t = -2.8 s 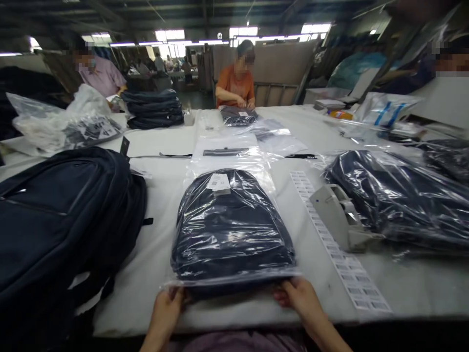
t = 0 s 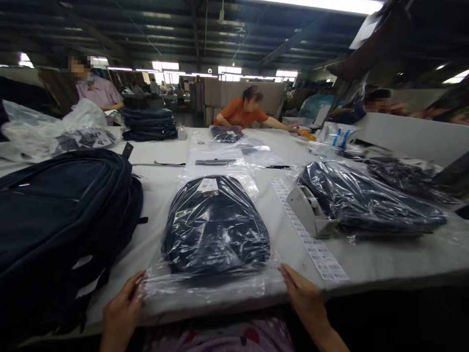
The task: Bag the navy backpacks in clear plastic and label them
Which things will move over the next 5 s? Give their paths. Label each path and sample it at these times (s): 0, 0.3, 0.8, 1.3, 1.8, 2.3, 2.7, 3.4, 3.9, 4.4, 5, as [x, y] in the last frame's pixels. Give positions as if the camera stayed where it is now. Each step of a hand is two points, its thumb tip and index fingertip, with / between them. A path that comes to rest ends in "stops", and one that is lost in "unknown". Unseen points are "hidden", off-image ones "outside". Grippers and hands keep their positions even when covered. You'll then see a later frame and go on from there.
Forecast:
navy backpack in clear plastic bag: [215, 231] [217, 231] [218, 231] [218, 228] [216, 228] [215, 225] [215, 224] [214, 221] stops
left hand: [146, 285]/[145, 275] [143, 303]/[140, 298] [139, 318]/[136, 313] [202, 296]/[220, 276] [186, 293]/[203, 292] [201, 318]/[207, 283] [207, 305]/[208, 276] [197, 267]/[197, 271] [196, 259]/[205, 251] [197, 259]/[224, 251] [195, 260]/[223, 251]
right hand: [284, 277]/[283, 263] [291, 289]/[285, 280] [296, 295]/[290, 286] [252, 273]/[241, 272] [253, 277]/[242, 273] [249, 293]/[241, 283] [248, 274]/[244, 278] [248, 261]/[244, 266] [239, 248]/[245, 258] [268, 234]/[267, 236] [274, 240]/[274, 248]

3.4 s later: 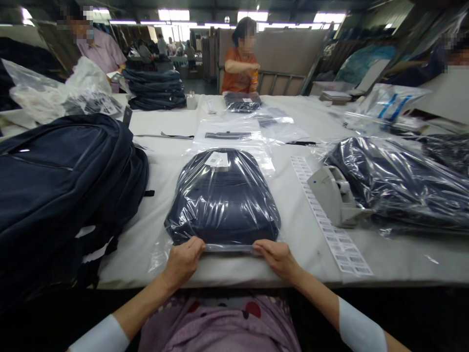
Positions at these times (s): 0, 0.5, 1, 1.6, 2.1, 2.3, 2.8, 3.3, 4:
left hand: [202, 245]/[202, 249] [201, 237]/[211, 230] [202, 237]/[231, 232] [200, 237]/[230, 232] [206, 237]/[223, 231] [206, 238]/[213, 236] [147, 258]/[166, 245] [159, 233]/[160, 248] [219, 267]/[210, 269]
right hand: [257, 246]/[253, 249] [248, 230]/[254, 241] [285, 220]/[283, 221] [291, 226]/[289, 235] [228, 237]/[223, 222] [216, 242]/[213, 222] [214, 233]/[215, 237] [216, 226]/[217, 232] [215, 228]/[220, 227]

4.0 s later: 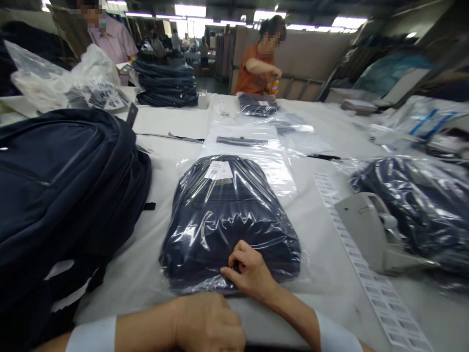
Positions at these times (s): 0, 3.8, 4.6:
left hand: outside/[221, 348] [243, 286]/[272, 288] [251, 297]/[269, 283]
right hand: [225, 269]/[232, 269] [419, 284]/[411, 293] [293, 285]/[301, 295]

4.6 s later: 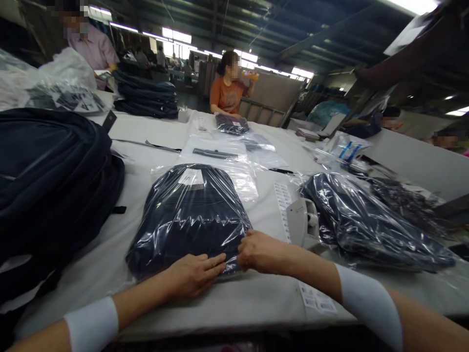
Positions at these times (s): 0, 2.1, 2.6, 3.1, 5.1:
navy backpack in clear plastic bag: [191, 221] hidden hidden [190, 236] [203, 226]
right hand: [244, 263]/[249, 270] [332, 230]/[329, 240] [332, 243]/[330, 249] [326, 268]/[327, 281] unknown

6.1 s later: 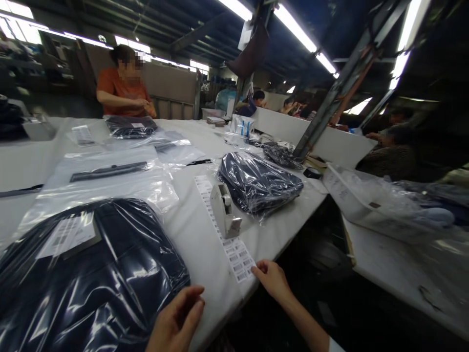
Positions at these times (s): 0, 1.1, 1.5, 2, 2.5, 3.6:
navy backpack in clear plastic bag: [84, 288] [84, 288] [84, 288] [84, 288] [111, 284] [114, 270]
strip of barcode labels: [221, 233] [222, 230] [220, 228] [217, 230] [209, 198] [209, 198]
small barcode sticker: hidden [252, 260] [249, 257] [247, 257] [166, 226] [88, 227]
right hand: [254, 267]/[256, 270] [254, 261]/[250, 253] [251, 257]/[249, 254] [262, 262]/[256, 260] [165, 227]/[168, 227] [86, 225]/[91, 229]

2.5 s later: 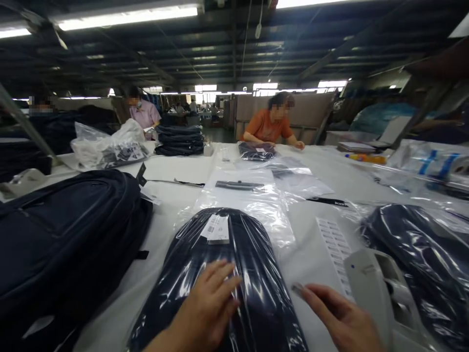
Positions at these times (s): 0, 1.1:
navy backpack in clear plastic bag: [218, 293] [218, 276]
small barcode sticker: [298, 289] [220, 233]
left hand: [237, 303]/[246, 280] [226, 302]/[240, 284]
right hand: [300, 291]/[296, 290] [220, 231]/[221, 235]

